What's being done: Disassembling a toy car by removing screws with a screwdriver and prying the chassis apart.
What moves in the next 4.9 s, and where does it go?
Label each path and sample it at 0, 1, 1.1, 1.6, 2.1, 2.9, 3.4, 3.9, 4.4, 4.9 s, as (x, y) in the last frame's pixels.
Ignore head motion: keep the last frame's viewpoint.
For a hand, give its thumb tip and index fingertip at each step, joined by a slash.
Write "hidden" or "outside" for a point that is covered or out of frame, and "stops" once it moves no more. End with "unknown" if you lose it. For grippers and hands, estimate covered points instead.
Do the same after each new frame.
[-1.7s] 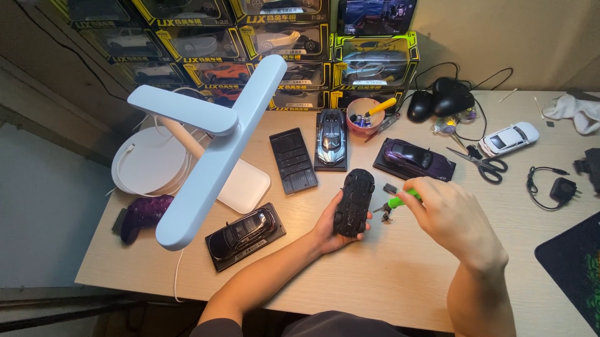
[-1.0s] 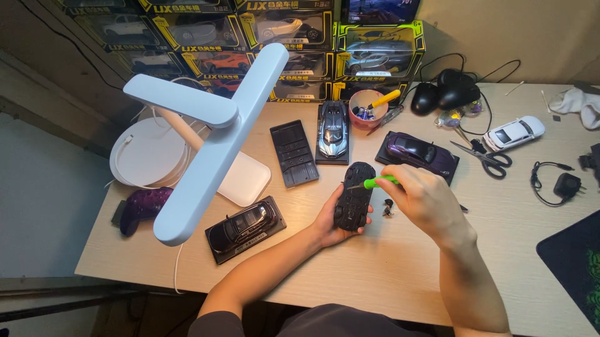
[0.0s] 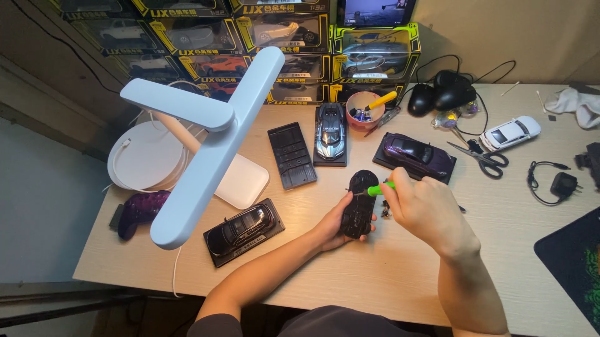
right hand: (385, 186)/(397, 186) (378, 185)/(399, 185) (377, 186)/(393, 176) (379, 188)/(390, 176) (386, 191)/(403, 186) (380, 194)/(392, 183) (384, 195)/(394, 187) (377, 186)/(403, 189) (378, 189)/(392, 182) (383, 183)/(390, 177)

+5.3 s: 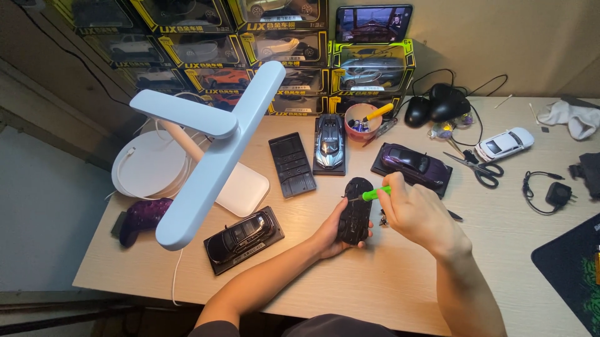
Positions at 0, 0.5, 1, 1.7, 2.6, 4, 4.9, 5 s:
green-handled screwdriver: (375, 194) (375, 197) (372, 197) (372, 195) (372, 195) (367, 209) (363, 195) (364, 195)
left hand: (347, 196)/(370, 216) (346, 194)/(370, 217) (345, 195)/(370, 216) (348, 196)/(372, 216) (336, 194)/(366, 214) (343, 204)/(355, 205) (348, 212)/(353, 203) (349, 217)/(353, 204)
right hand: (382, 194)/(387, 186) (371, 198)/(391, 193) (370, 210)/(374, 191) (360, 196)/(373, 183) (372, 188)/(393, 189) (373, 217)/(375, 208) (371, 200)/(372, 187) (373, 198)/(376, 188)

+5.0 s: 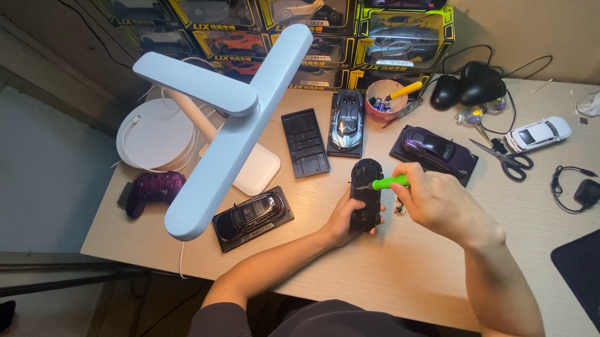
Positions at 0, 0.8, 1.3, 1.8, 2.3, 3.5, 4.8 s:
black toy car: (366, 196) (363, 197) (365, 196) (356, 206) (355, 205) (301, 179) (368, 195)
green-handled screwdriver: (387, 183) (390, 191) (399, 191) (453, 226) (423, 205) stops
left hand: (366, 203)/(371, 189) (366, 206)/(367, 193) (367, 205)/(368, 192) (355, 214)/(362, 197) (355, 215)/(362, 199) (298, 188)/(318, 178) (364, 198)/(380, 201)
right hand: (397, 187)/(401, 177) (391, 193)/(409, 185) (402, 193)/(413, 187) (462, 242)/(462, 226) (425, 192)/(426, 183) (320, 164)/(318, 162) (400, 155)/(399, 151)

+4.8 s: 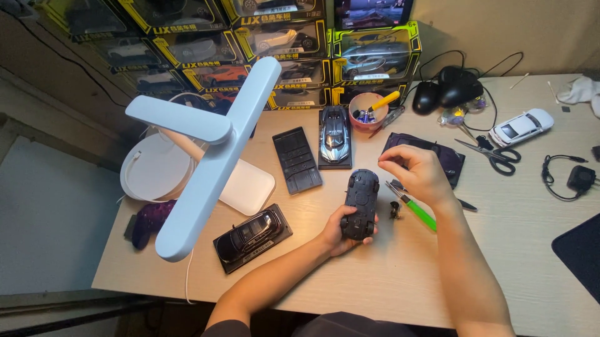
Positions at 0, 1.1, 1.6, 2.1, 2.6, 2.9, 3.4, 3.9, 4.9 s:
right hand: (382, 163)/(381, 160) (370, 178)/(369, 171) (367, 177)/(366, 170) (372, 181)/(372, 171) (372, 187)/(372, 175) (373, 186)/(369, 176) (371, 184)/(367, 175) (371, 180)/(367, 172) (369, 178)/(366, 172)

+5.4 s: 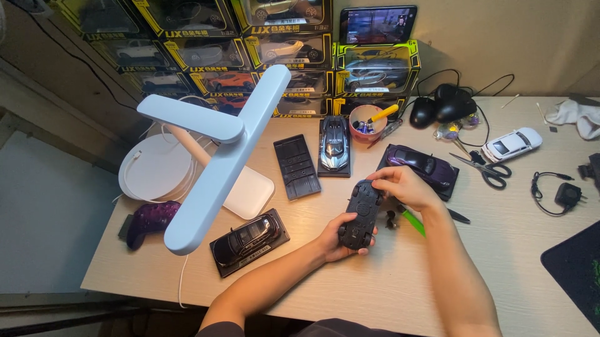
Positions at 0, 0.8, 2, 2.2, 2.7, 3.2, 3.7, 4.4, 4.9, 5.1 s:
green-handled screwdriver: (412, 220) (412, 220) (412, 220) (412, 220) (415, 221) (442, 210) (398, 154) (385, 160) stops
left hand: (355, 211)/(374, 225) (352, 209)/(371, 221) (352, 206)/(371, 212) (352, 205)/(372, 212) (351, 205)/(371, 211) (343, 197)/(373, 209) stops
right hand: (370, 186)/(365, 179) (385, 183)/(384, 172) (449, 260)/(456, 240) (444, 261)/(451, 239) (418, 238)/(428, 225) (451, 223)/(457, 210) (409, 153)/(413, 139) (393, 156)/(393, 144) stops

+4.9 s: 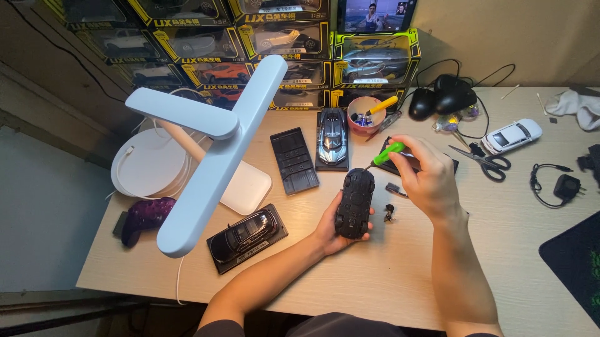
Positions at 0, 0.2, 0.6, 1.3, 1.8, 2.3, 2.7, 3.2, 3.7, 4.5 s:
black toy car: (354, 204) (354, 204) (354, 204) (358, 206) (359, 207) (360, 208) (361, 209) (363, 212) (362, 210) (359, 208)
green-handled screwdriver: (385, 154) (384, 155) (391, 164) (396, 165) (398, 165) (395, 165) (396, 161) (404, 167) (401, 165) (399, 163)
left hand: (341, 189)/(370, 204) (341, 190)/(370, 204) (342, 190)/(369, 205) (346, 190)/(372, 208) (349, 190)/(373, 209) (350, 191)/(373, 210) (353, 193)/(376, 212) (355, 195)/(377, 216) (352, 194)/(376, 213) (349, 191)/(373, 211)
right hand: (393, 150)/(393, 138) (392, 150)/(392, 139) (393, 154)/(403, 156) (402, 152)/(416, 156) (407, 164)/(416, 156) (404, 160)/(410, 155) (402, 155)/(412, 149) (398, 155)/(417, 154) (407, 153)/(419, 149) (406, 157)/(417, 153)

